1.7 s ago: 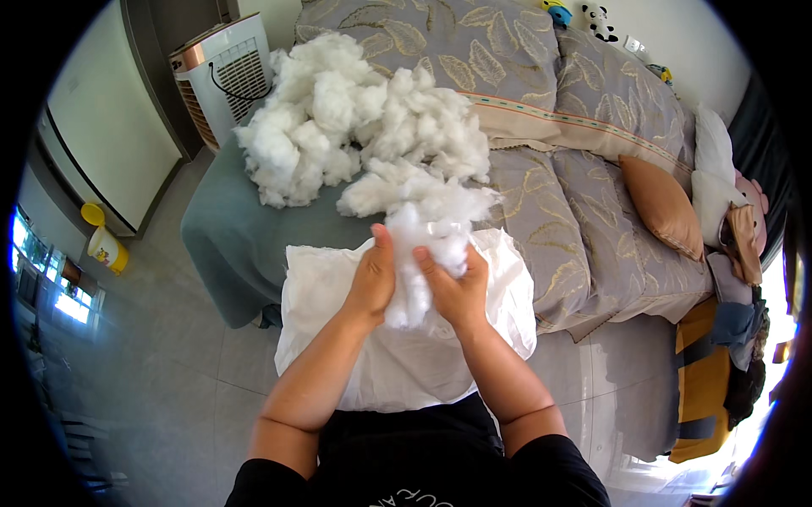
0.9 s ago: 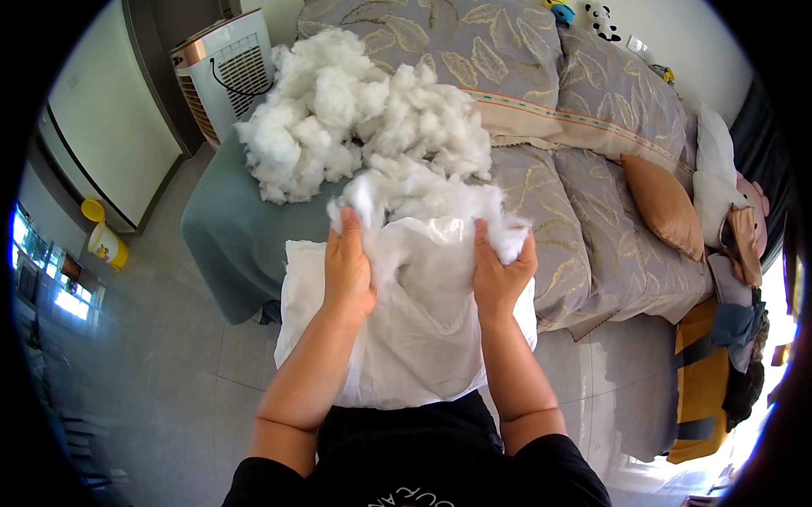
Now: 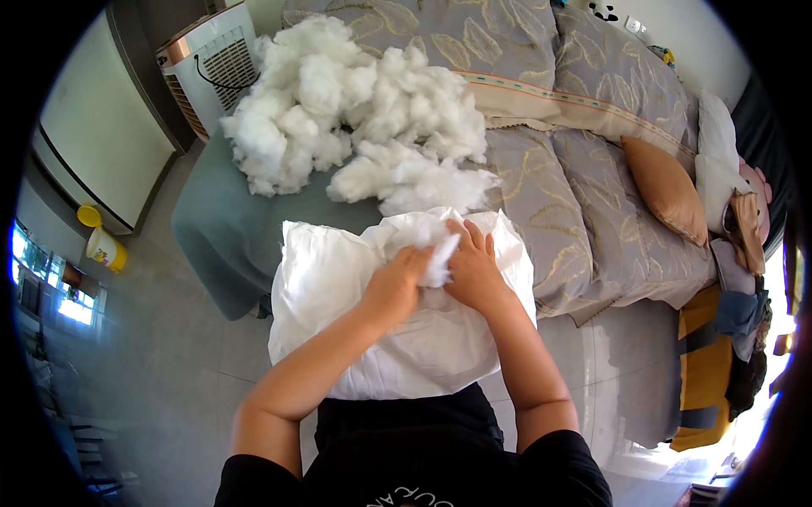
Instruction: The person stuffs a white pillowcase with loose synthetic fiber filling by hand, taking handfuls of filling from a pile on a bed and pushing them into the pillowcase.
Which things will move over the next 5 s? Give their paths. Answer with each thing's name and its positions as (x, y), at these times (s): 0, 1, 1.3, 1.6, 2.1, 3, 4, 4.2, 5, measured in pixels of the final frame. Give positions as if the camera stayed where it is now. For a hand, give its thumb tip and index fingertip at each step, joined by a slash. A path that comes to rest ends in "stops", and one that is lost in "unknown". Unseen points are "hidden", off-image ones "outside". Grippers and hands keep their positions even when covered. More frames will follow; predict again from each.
white pillowcase: (406, 323) (405, 322) (405, 322) (405, 322) (405, 322) (409, 325) (408, 307) (408, 301) (399, 321)
handful of white fiber filling: (431, 251) (397, 235) (405, 239) (408, 254) (429, 248) (426, 272) hidden hidden hidden
handful of white fiber filling: (370, 175) (370, 175) (370, 175) (370, 175) (370, 175) (370, 175) (370, 175) (370, 175) (316, 165)
handful of white fiber filling: (441, 186) (441, 186) (441, 186) (441, 186) (441, 186) (441, 186) (441, 186) (432, 178) (427, 169)
left hand: (414, 287)/(431, 247) (401, 242)/(392, 224) (384, 239)/(388, 240) (399, 250)/(404, 243) (426, 274)/(419, 254) (408, 294)/(418, 291) (390, 280)/(401, 274) (398, 245)/(407, 225) (293, 160)/(287, 149)
right hand: (443, 274)/(444, 251) (442, 256)/(448, 240) (469, 243)/(473, 231) (443, 268)/(445, 250) (432, 266)/(435, 248) (439, 304)/(434, 298) (433, 213)/(433, 199) (441, 204)/(431, 184) (457, 177)/(466, 154)

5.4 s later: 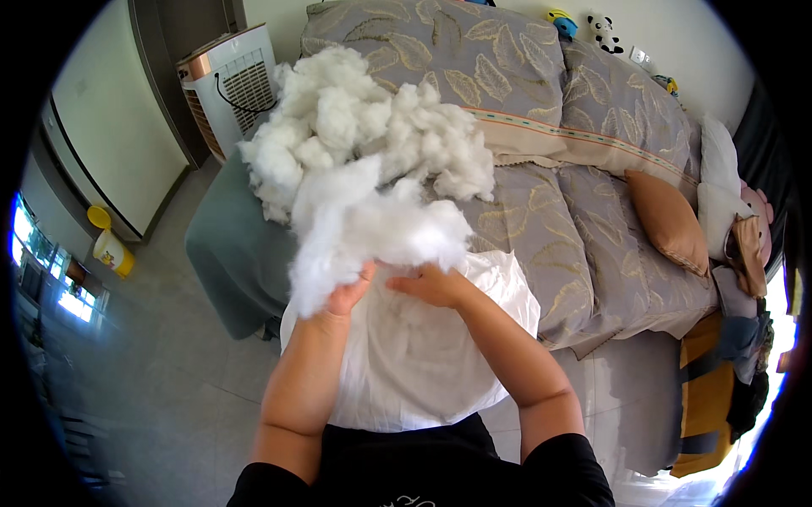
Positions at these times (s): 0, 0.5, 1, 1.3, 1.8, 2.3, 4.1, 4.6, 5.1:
white pillowcase: (409, 347) (409, 347) (409, 347) (409, 347) (409, 347) (409, 347) (410, 365) (407, 372) (407, 372)
handful of white fiber filling: (349, 234) (363, 265) (317, 266) (401, 289) (393, 292) (398, 292) (365, 326) (396, 319) (392, 316)
left hand: (312, 230)/(332, 210) (345, 260)/(354, 237) (301, 271)/(320, 244) (413, 297)/(403, 273) (410, 303)/(405, 283) (404, 297)/(399, 294) (359, 279)/(357, 270) (390, 305)/(384, 271) (385, 287)/(372, 267)
right hand: (391, 285)/(388, 258) (423, 270)/(420, 247) (464, 277)/(458, 276) (425, 302)/(423, 281) (418, 303)/(415, 291) (418, 315)/(420, 280) (414, 339)/(404, 319) (435, 315)/(439, 288) (440, 302)/(443, 283)

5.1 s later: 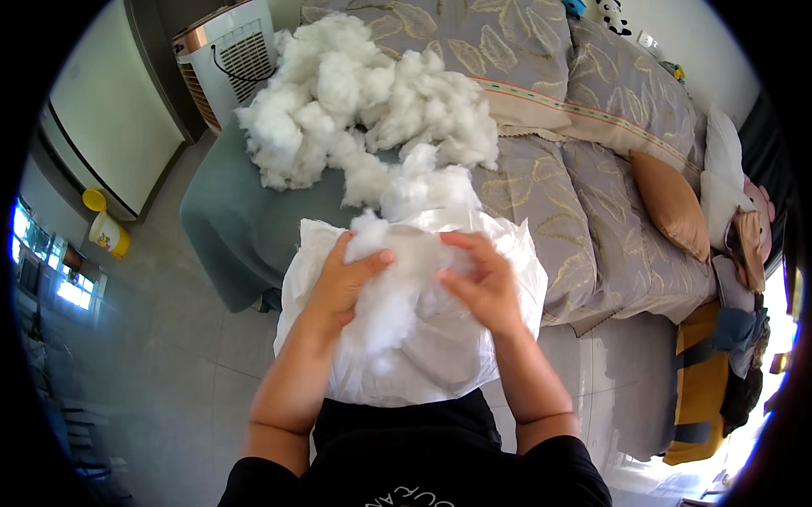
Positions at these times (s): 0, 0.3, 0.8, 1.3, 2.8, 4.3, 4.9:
handful of white fiber filling: (393, 281) (410, 268) (418, 275) (426, 274) (425, 282) (384, 283) (393, 288)
left hand: (389, 249)/(373, 229) (395, 264)/(398, 244) (405, 282)/(405, 262) (393, 260)/(391, 268) (414, 295)/(406, 269) (381, 253)/(368, 251) (395, 291)/(393, 254)
right hand: (445, 265)/(449, 245) (431, 268)/(435, 255) (430, 283)/(431, 262) (430, 287)/(444, 262) (431, 282)/(425, 266) (457, 284)/(457, 269) (441, 279)/(426, 259)

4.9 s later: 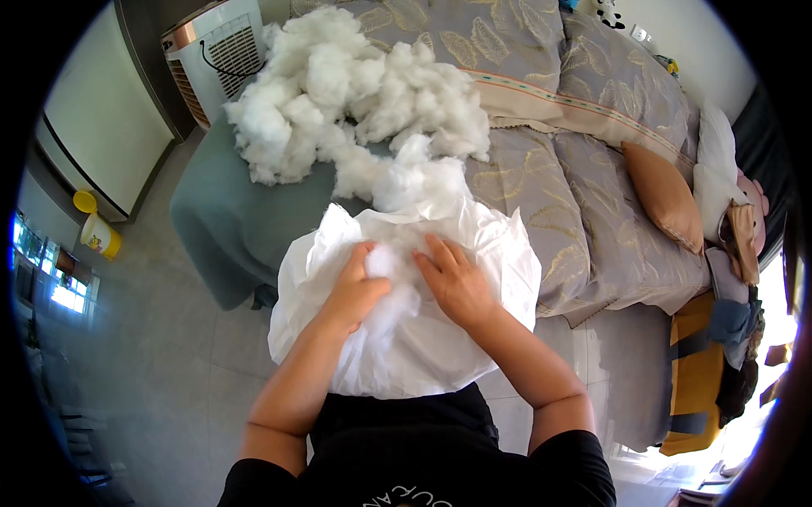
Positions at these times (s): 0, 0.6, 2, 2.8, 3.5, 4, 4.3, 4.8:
handful of white fiber filling: (387, 281) (386, 296) (399, 248) (428, 254) (440, 243) (466, 256) (437, 258) (407, 269)
left hand: (389, 285)/(387, 247) (382, 290)/(392, 257) (366, 258)/(364, 235) (386, 262)/(387, 250) (407, 275)/(400, 257) (400, 277)/(400, 270) (429, 284)/(421, 263) (401, 283)/(411, 250)
right hand: (436, 273)/(420, 252) (427, 325)/(438, 324) (468, 256)/(472, 238) (438, 282)/(451, 274) (458, 267)/(462, 232) (473, 262)/(471, 247) (446, 273)/(436, 252) (429, 293)/(420, 279)

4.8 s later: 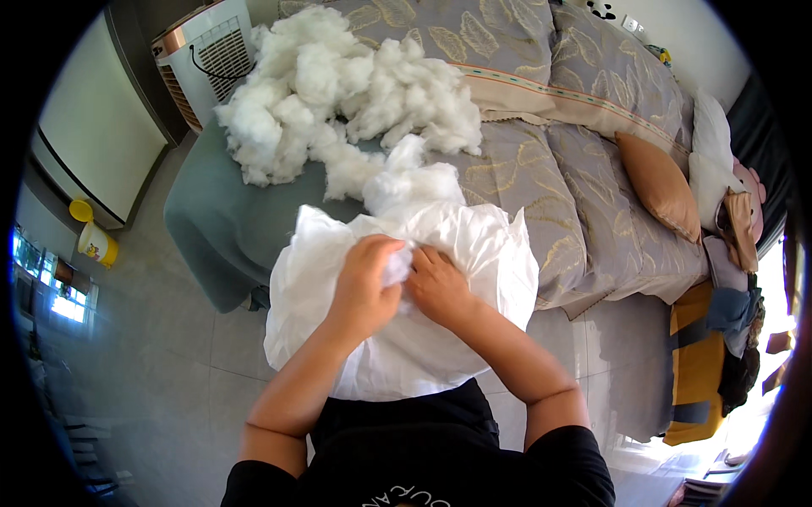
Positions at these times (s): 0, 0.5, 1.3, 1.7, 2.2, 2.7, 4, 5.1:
white pillowcase: (406, 327) (415, 318) (415, 286) (405, 300) (405, 297) (420, 289) (405, 308) (378, 313)
handful of white fiber filling: (411, 181) (411, 181) (411, 181) (411, 181) (411, 181) (411, 181) (411, 181) (380, 157)
left hand: (392, 279)/(400, 246) (410, 284)/(418, 259) (433, 321)/(447, 312) (371, 287)/(373, 282) (397, 254)/(394, 243) (422, 280)/(408, 228) (415, 311)/(411, 273) (388, 176)/(370, 144)
right hand: (422, 288)/(412, 275) (454, 293)/(450, 284) (490, 273)/(483, 266) (411, 351)/(393, 318) (412, 329)/(389, 298) (472, 298)/(457, 267) (438, 264)/(435, 244) (402, 158)/(398, 136)

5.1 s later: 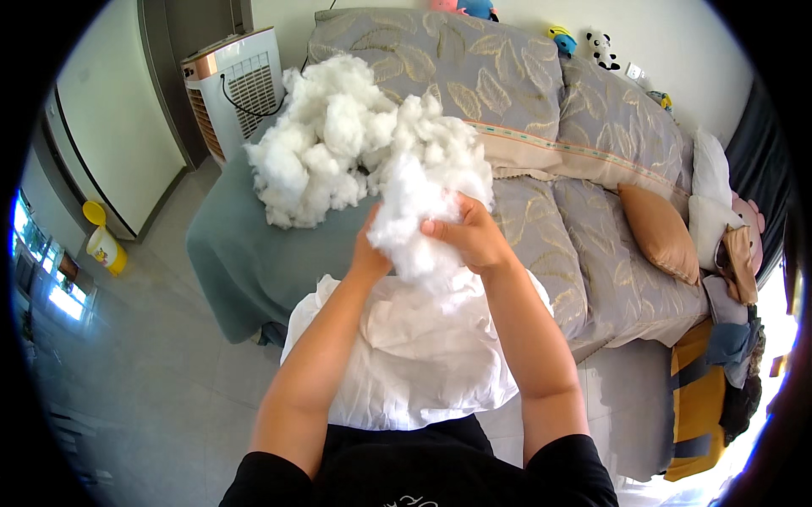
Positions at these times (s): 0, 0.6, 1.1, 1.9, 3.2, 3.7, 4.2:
handful of white fiber filling: (416, 226) (430, 229) (401, 269) (424, 278) (371, 279) (422, 294) (422, 306)
left hand: (409, 232)/(394, 201) (380, 217)/(373, 201) (371, 251)/(374, 238) (399, 281)/(391, 259) (378, 264)/(373, 248) (405, 324)/(410, 294) (409, 312)/(409, 297)
right hand: (427, 221)/(424, 199) (452, 229)/(449, 216) (453, 265)/(452, 250) (449, 254)/(453, 251) (411, 306)/(407, 290) (442, 282)/(439, 273) (424, 298)/(433, 297)

